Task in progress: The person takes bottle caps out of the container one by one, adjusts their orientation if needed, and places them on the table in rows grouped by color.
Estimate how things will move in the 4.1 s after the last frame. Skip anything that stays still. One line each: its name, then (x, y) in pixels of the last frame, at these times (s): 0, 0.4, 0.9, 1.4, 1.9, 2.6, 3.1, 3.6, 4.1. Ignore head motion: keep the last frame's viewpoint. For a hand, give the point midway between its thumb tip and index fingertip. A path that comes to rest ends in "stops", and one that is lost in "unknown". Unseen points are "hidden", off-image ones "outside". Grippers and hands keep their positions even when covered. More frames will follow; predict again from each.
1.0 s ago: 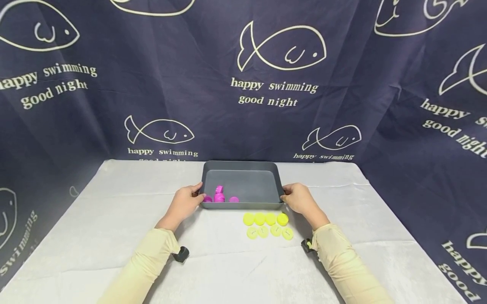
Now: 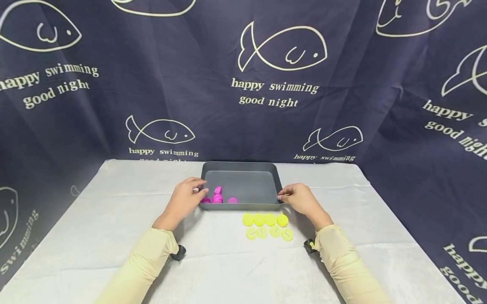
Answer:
pink bottle cap: (218, 190) (218, 190) (218, 190) (219, 190) (220, 189) (222, 186) (222, 199) (230, 213) (228, 223)
left hand: (211, 186) (212, 188) (220, 187) (221, 188) (220, 191) (231, 189) (232, 203) (234, 218) (230, 228)

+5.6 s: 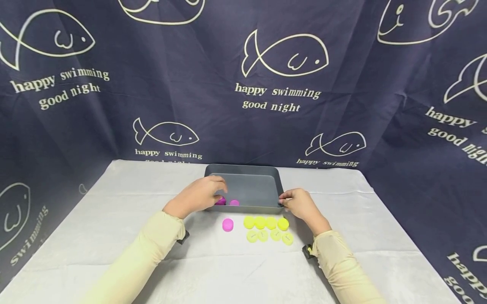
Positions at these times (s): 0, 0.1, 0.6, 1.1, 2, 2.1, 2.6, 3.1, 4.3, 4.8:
pink bottle cap: (221, 200) (221, 200) (221, 200) (221, 199) (222, 198) (221, 197) (222, 194) (221, 204) (218, 222) (217, 223)
left hand: (227, 196) (226, 197) (225, 198) (225, 198) (226, 200) (225, 200) (229, 197) (227, 209) (219, 228) (219, 227)

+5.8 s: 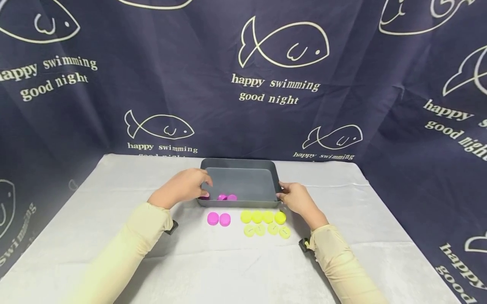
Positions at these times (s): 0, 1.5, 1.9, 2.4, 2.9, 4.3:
pink bottle cap: (205, 197) (212, 192) (213, 191) (213, 189) (216, 189) (202, 208)
left hand: (213, 193) (218, 196) (220, 197) (218, 193) (220, 190) (208, 214)

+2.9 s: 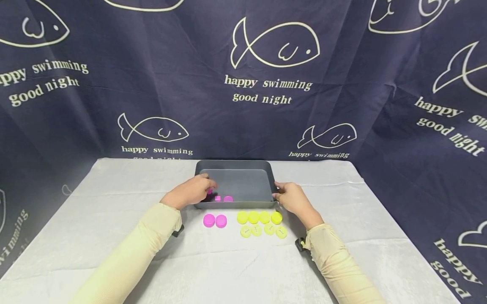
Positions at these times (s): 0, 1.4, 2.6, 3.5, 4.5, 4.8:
pink bottle cap: (211, 190) (197, 210) (194, 223) stops
left hand: (215, 191) (203, 216) (200, 220) (199, 221) (211, 198) (220, 190)

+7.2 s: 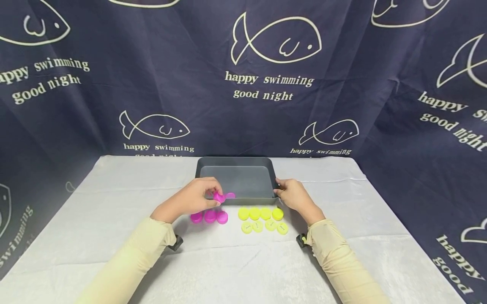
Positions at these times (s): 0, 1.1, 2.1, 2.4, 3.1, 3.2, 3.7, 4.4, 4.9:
pink bottle cap: (219, 198) (198, 227) (197, 233) stops
left hand: (224, 201) (197, 232) (194, 239) (194, 239) (198, 227) (203, 220) (228, 195) (230, 194) (232, 198)

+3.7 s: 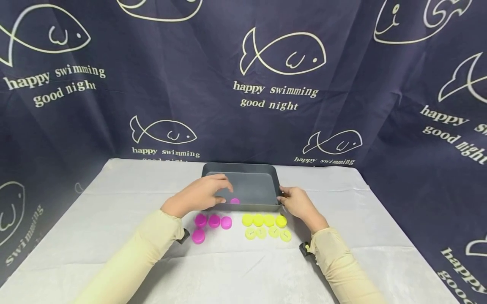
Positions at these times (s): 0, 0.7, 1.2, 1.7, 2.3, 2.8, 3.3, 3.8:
pink bottle cap: (235, 201) (235, 201) (234, 201) (233, 200) (234, 199) (232, 198) (229, 194) (223, 208)
left hand: (233, 199) (235, 199) (236, 203) (237, 202) (237, 202) (235, 200) (233, 196) (228, 211)

